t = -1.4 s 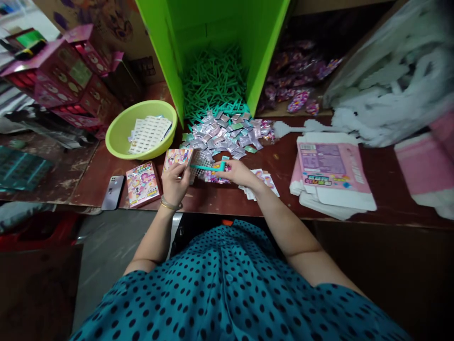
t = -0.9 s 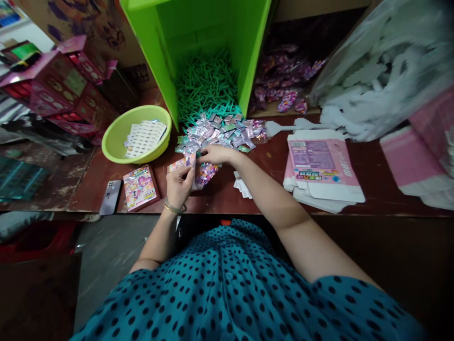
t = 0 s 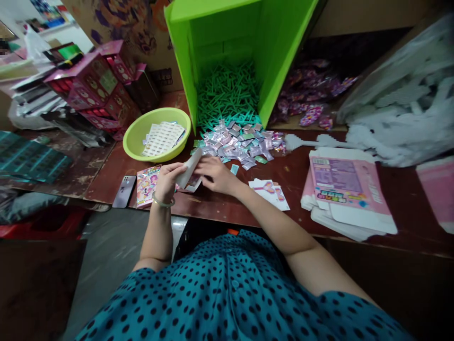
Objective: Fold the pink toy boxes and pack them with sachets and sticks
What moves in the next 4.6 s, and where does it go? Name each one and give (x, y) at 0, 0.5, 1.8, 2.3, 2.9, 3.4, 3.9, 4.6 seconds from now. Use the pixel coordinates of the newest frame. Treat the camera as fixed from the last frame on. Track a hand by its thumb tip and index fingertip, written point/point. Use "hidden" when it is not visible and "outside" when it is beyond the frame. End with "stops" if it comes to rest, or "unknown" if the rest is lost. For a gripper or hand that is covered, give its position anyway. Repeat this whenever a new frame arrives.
pink toy box: (189, 174) (201, 178) (209, 166) (221, 166) (223, 175) (217, 170) (216, 176) (216, 172)
teal plastic stick: hidden hidden (231, 183) (224, 198) (216, 217) hidden hidden (267, 161)
left hand: (188, 166)/(188, 169) (185, 167)/(185, 161) (192, 173)/(194, 170) (219, 191)/(227, 193) (219, 175)/(216, 168) (211, 165)/(210, 164) (208, 165)/(210, 166) (203, 164)/(205, 165)
right hand: (198, 179)/(192, 170) (215, 158)/(205, 155) (230, 180)/(239, 156) (246, 148)/(242, 146) (242, 137)/(240, 138) (219, 238)/(212, 234) (238, 232)/(235, 226) (225, 192)/(229, 193)

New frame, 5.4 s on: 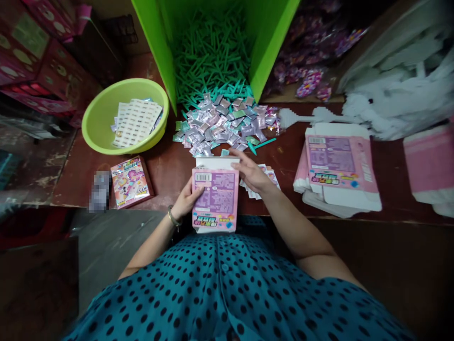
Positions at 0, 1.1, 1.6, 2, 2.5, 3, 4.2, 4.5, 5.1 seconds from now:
pink toy box: (215, 197) (201, 163) (200, 158) (200, 155) (205, 195) (203, 214) (195, 173) (196, 172) (199, 169)
bag of colourful beads: hidden hidden hidden (194, 160) hidden hidden hidden hidden (202, 176)
left hand: (203, 187)/(204, 177) (180, 157)/(186, 155) unknown
right hand: (229, 162)/(223, 152) (238, 174)/(236, 151) (265, 168)/(256, 146) (261, 189)/(247, 170) (223, 151)/(220, 144) (205, 182)/(199, 182) (231, 193)/(233, 156) (208, 195)/(216, 153) (202, 177)/(193, 167)

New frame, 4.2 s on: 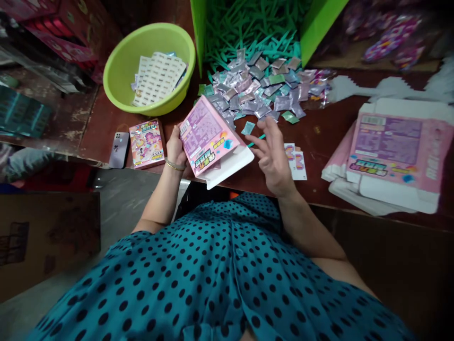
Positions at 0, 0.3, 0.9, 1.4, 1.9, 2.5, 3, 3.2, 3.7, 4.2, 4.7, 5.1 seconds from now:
pink toy box: (211, 140) (213, 137) (223, 124) (208, 139) (205, 135) (204, 122) (199, 120) (200, 118) (205, 120) (129, 128) (139, 154) (158, 165)
pink toy box: (148, 144) (148, 144) (148, 144) (148, 144) (148, 144) (148, 144) (148, 144) (148, 144) (148, 144) (148, 144) (148, 144) (163, 147)
teal plastic stick: (257, 141) (257, 141) (257, 141) (256, 134) (242, 139) (200, 117) hidden hidden hidden hidden hidden hidden
bag of colourful beads: hidden hidden (224, 132) (211, 142) (205, 139) hidden hidden hidden hidden hidden hidden hidden
right hand: (253, 156)/(264, 115) (229, 151)/(247, 102) (226, 125)/(217, 116) (242, 149)/(238, 147) (206, 125)/(189, 108) (215, 107)/(204, 88) (203, 107)/(192, 97) (200, 114)/(191, 103) (213, 116)/(197, 107) (231, 134)/(225, 124) (172, 155)/(171, 145) (175, 183)/(174, 165)

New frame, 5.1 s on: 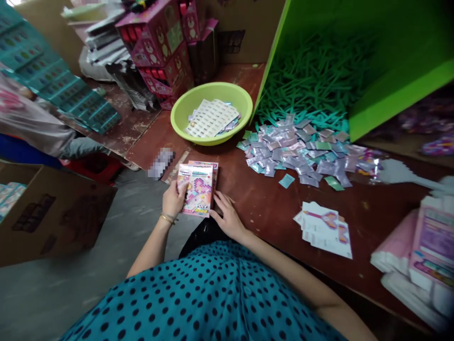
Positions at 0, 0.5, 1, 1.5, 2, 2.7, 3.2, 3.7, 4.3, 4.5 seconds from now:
pink toy box: (195, 189) (196, 177) (202, 163) stops
pink toy box: (436, 248) (436, 248) (436, 248) outside (401, 219) (288, 226) (264, 235) (266, 241) (260, 240) (295, 239)
pink toy box: (207, 175) (211, 188) (217, 178) stops
left hand: (186, 184)/(183, 185) (189, 181)/(185, 175) (217, 171)/(212, 156) (316, 230)/(324, 218) (341, 210)/(340, 198) (266, 196)/(264, 177) (239, 208)/(235, 206) (247, 208)/(254, 197) (236, 205)/(243, 208) (247, 190)/(253, 195)
right hand: (208, 212)/(209, 193) (208, 215)/(214, 193) (311, 220)/(327, 208) (409, 240)/outside (359, 243)/(358, 219) (299, 215)/(299, 199) (278, 209)/(266, 212) (269, 209)/(256, 201) (268, 226)/(261, 216) (299, 232)/(299, 199)

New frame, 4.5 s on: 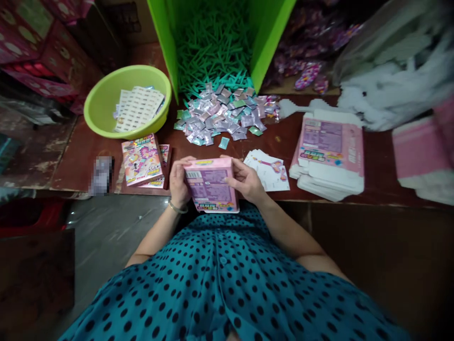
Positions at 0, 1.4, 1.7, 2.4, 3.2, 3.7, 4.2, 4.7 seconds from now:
pink toy box: (211, 185) (210, 167) (196, 164) (181, 151) (194, 164) (204, 165) (189, 160) (186, 178)
white printed card: (268, 169) (277, 162) hidden hidden hidden hidden hidden hidden
left hand: (181, 165)/(191, 167) (193, 172)/(201, 167) (187, 167)/(193, 165) (161, 149)/(169, 151) (179, 166)/(187, 166) (214, 192)/(222, 185) (204, 179)/(209, 171) (178, 174)/(163, 154)
right hand: (225, 179)/(222, 154) (288, 168)/(283, 168) (201, 183)/(192, 182) (212, 135)/(206, 133) (213, 180)/(200, 175) unknown

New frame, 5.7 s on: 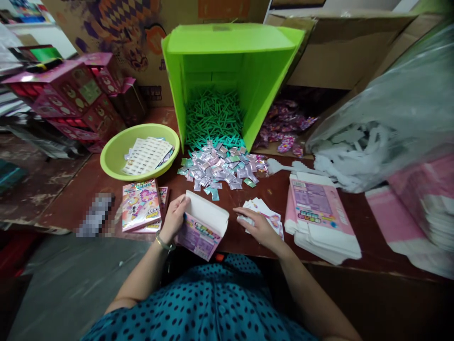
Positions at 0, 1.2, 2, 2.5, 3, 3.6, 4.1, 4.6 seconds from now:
pink toy box: (201, 227) (206, 207) (193, 202) (191, 200) (190, 196) stops
bag of colourful beads: hidden hidden hidden hidden hidden (224, 238) (227, 246) (222, 212)
white plastic wand: (285, 168) (285, 168) (285, 168) (285, 168) (285, 168) (285, 168) (285, 168) (298, 149)
left hand: (191, 196)/(190, 206) (204, 234)/(209, 223) (194, 232)/(201, 212) (199, 229)/(201, 209) (216, 246)/(217, 221) (224, 225)/(224, 227) (230, 238)/(231, 235) (225, 208)/(224, 202)
right hand: (238, 219)/(232, 210) (258, 191)/(252, 186) (263, 132)/(262, 135) unknown

